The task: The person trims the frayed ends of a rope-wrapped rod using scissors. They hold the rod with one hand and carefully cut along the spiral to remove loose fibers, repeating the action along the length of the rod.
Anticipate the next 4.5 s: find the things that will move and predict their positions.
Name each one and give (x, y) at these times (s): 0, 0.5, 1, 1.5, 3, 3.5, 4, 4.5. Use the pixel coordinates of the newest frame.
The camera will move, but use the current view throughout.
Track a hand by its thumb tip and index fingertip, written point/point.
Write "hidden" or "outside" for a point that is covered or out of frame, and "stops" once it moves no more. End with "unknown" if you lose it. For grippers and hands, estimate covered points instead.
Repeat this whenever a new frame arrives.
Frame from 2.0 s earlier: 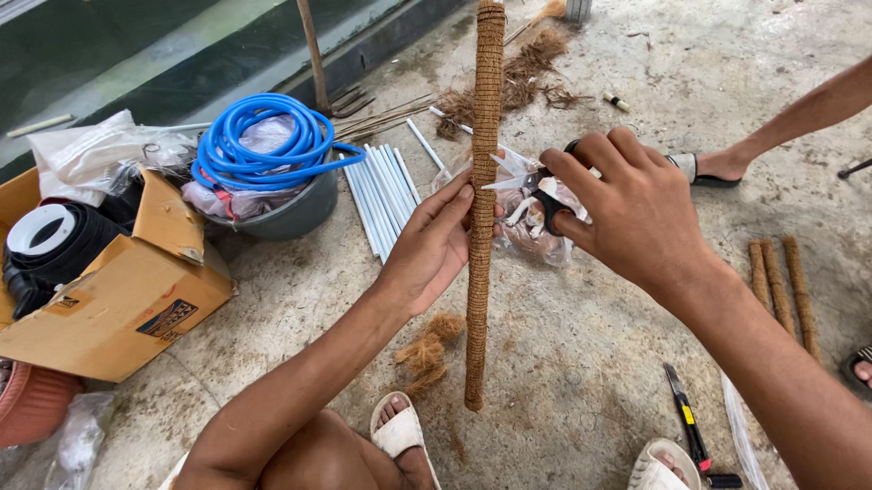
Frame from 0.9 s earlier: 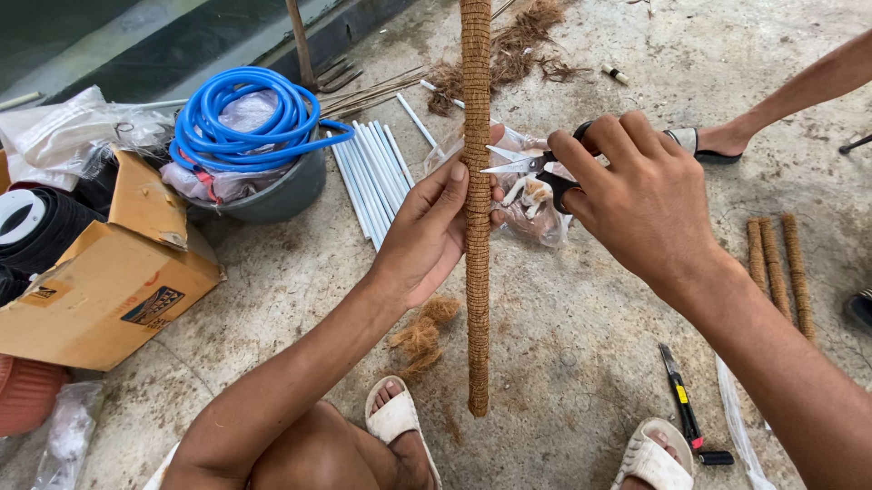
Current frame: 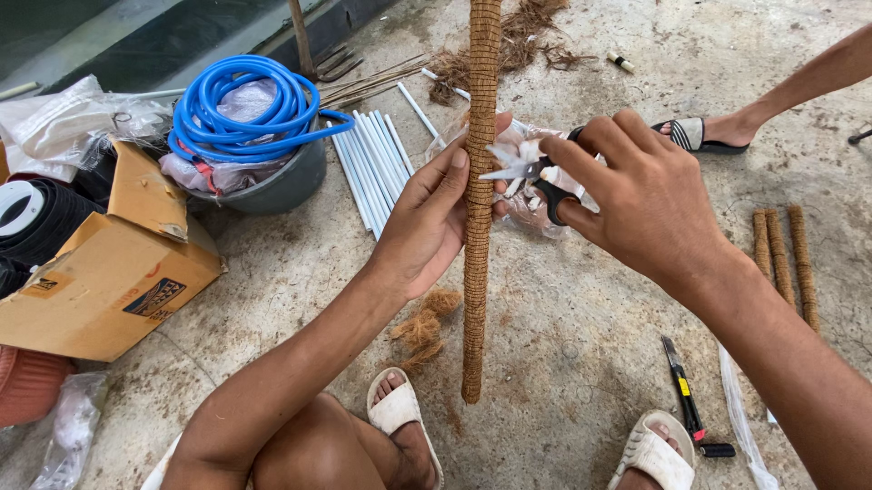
brown rope-wrapped rod: (480, 195) (483, 194) (486, 198) (485, 195) (466, 176) (470, 166) (494, 179) (486, 175)
black-handled scissors: (533, 170) (547, 155) (565, 142) (550, 156) (512, 207) (519, 193) (559, 151) (557, 150)
left hand: (460, 162)/(492, 129) (469, 157)/(504, 124) (468, 162)/(498, 133) (466, 162)/(494, 133) (440, 144)/(464, 120) (480, 171)/(504, 163) (512, 209)/(516, 161) (501, 193)/(498, 152)
right hand: (556, 200)/(555, 150) (571, 189)/(573, 136) (579, 163)/(592, 121) (572, 185)/(571, 136) (498, 252)/(498, 218) (515, 234)/(521, 188) (587, 182)/(586, 130) (581, 166)/(593, 137)

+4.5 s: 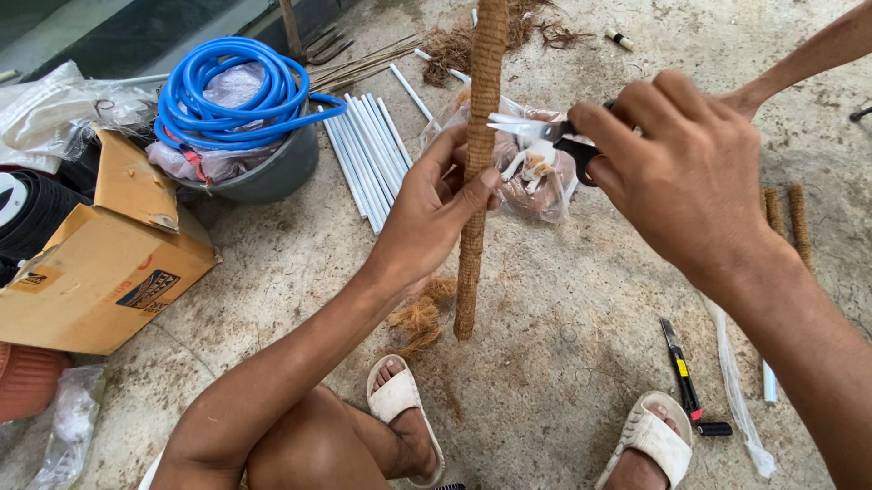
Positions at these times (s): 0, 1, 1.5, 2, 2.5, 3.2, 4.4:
brown rope-wrapped rod: (480, 161) (450, 157) (453, 159) (449, 167) (455, 163) (447, 163) (444, 162)
black-handled scissors: (552, 132) (517, 209) (513, 209) (517, 200) (513, 208) (521, 216) (517, 219)
left hand: (495, 179)/(492, 136) (449, 133)/(456, 86) (435, 124)/(455, 80) (436, 119)/(464, 87) (446, 129)/(474, 93) (428, 120)/(459, 83) (431, 118)/(452, 86)
right hand: (577, 149)/(589, 118) (554, 206)/(529, 180) (542, 240)/(525, 181) (546, 225)/(536, 170) (537, 219)/(524, 182) (556, 239)/(528, 190) (554, 239)/(527, 189)

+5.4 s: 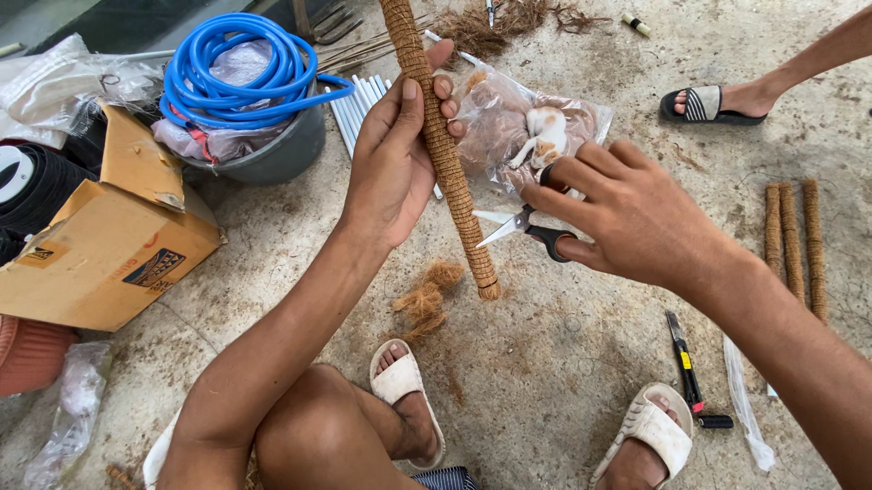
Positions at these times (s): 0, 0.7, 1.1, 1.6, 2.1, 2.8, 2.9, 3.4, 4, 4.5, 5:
brown rope-wrapped rod: (441, 144) (429, 140) (423, 135) (440, 140) (452, 147) (492, 158) stops
black-handled scissors: (522, 222) (519, 241) (525, 237) (521, 213) (541, 182) (540, 171) stops
left hand: (412, 84)/(446, 48) (398, 81)/(425, 49) (393, 77)/(413, 46) (422, 88)/(429, 64) (425, 97)/(450, 69) (490, 135)/(484, 108) (490, 129)/(494, 106) (476, 120)/(499, 105) (485, 131)/(494, 116) (487, 129)/(494, 116) (497, 143)/(491, 112)
right hand: (555, 252)/(526, 189) (553, 270)/(518, 209) (580, 225)/(532, 208) (556, 244)/(533, 185) (576, 214)/(558, 155) (576, 196)/(564, 143) (574, 189)/(569, 144) (587, 170)/(567, 146) (589, 177)/(574, 155) (593, 197)/(575, 150) (586, 189)/(574, 149)

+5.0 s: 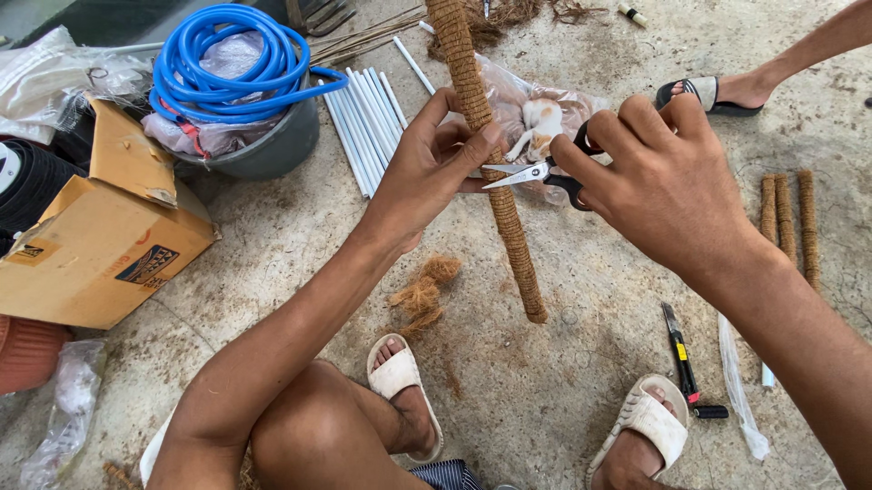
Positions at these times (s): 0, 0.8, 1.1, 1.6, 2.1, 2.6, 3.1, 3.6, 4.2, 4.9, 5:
black-handled scissors: (541, 170) (561, 133) (557, 128) (553, 127) (563, 115) (573, 108) (588, 92) (603, 76) (581, 104) (574, 105) (572, 107)
left hand: (493, 137)/(486, 107) (460, 110)/(488, 63) (461, 108)/(512, 92) (471, 116)/(536, 114) (498, 145)/(523, 107) (512, 152)/(532, 112) (504, 138)/(536, 121) (504, 139)/(539, 126) (490, 127)/(533, 116) (502, 137)/(539, 123) (500, 139)/(535, 124)
right hand: (582, 183)/(570, 143) (587, 176)/(584, 115) (586, 156)/(583, 106) (584, 140)/(583, 111) (594, 146)/(599, 107) (611, 128)/(624, 108) (619, 127)/(632, 89) (629, 117)/(649, 89) (602, 137)/(615, 99) (597, 128)/(614, 103) (600, 133)/(609, 106)

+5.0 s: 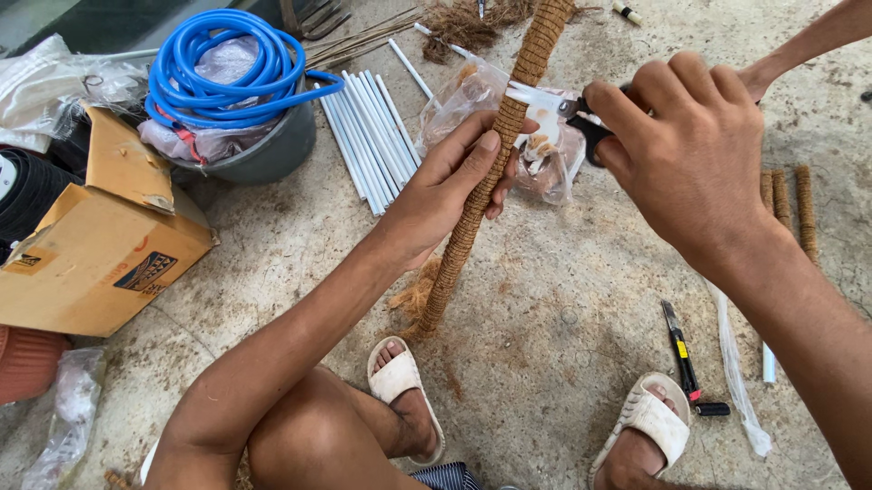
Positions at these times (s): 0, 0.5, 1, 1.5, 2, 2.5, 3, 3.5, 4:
black-handled scissors: (567, 108) (599, 81) (584, 87) (610, 66) (613, 62) (607, 72) (593, 79) (602, 76) (621, 59)
left hand: (496, 140)/(530, 125) (495, 138)/(533, 132) (497, 145)/(537, 147) (497, 146)/(522, 120) (503, 153)/(523, 126) (492, 143)/(522, 114) (502, 148)/(543, 134) (501, 150)/(536, 134) (490, 144)/(515, 119)
right hand: (595, 133)/(604, 106) (613, 119)/(642, 81) (614, 116)/(629, 91) (628, 114)/(652, 69) (651, 101)/(664, 78) (639, 112)/(653, 74) (629, 109)/(637, 83) (627, 116)/(643, 77) (625, 108)/(661, 67)

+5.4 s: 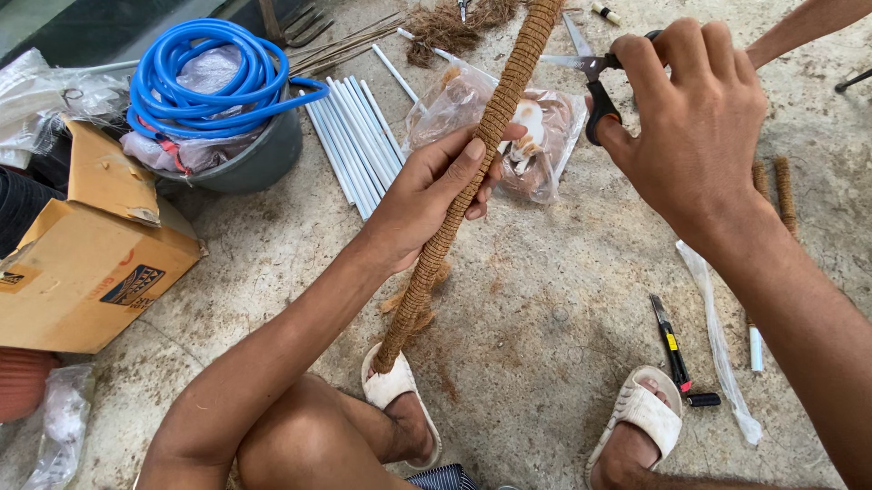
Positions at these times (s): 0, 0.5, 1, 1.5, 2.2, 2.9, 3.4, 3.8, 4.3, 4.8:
brown rope-wrapped rod: (467, 182) (472, 178) (474, 174) (478, 169) (472, 168) (472, 168) (474, 168) (474, 169) (469, 166) (459, 157)
black-handled scissors: (593, 65) (588, 69) (600, 57) (625, 35) (639, 28) (628, 38) (626, 39) (622, 34) (619, 39) (629, 29)
left hand: (482, 150)/(517, 138) (489, 160)/(518, 143) (489, 164)/(512, 143) (493, 167)/(504, 143) (487, 166)/(486, 136) (488, 165)/(485, 135) (490, 172)/(491, 145) (492, 177)/(486, 141) (491, 175)/(484, 138) (482, 165)/(468, 128)
right hand: (611, 108)/(627, 64) (614, 99)/(626, 76) (626, 92)/(638, 65) (645, 84)/(665, 49) (661, 86)/(682, 48) (645, 86)/(666, 56) (651, 84)/(663, 55) (651, 74)/(662, 52) (649, 78)/(659, 45) (644, 74)/(667, 40)

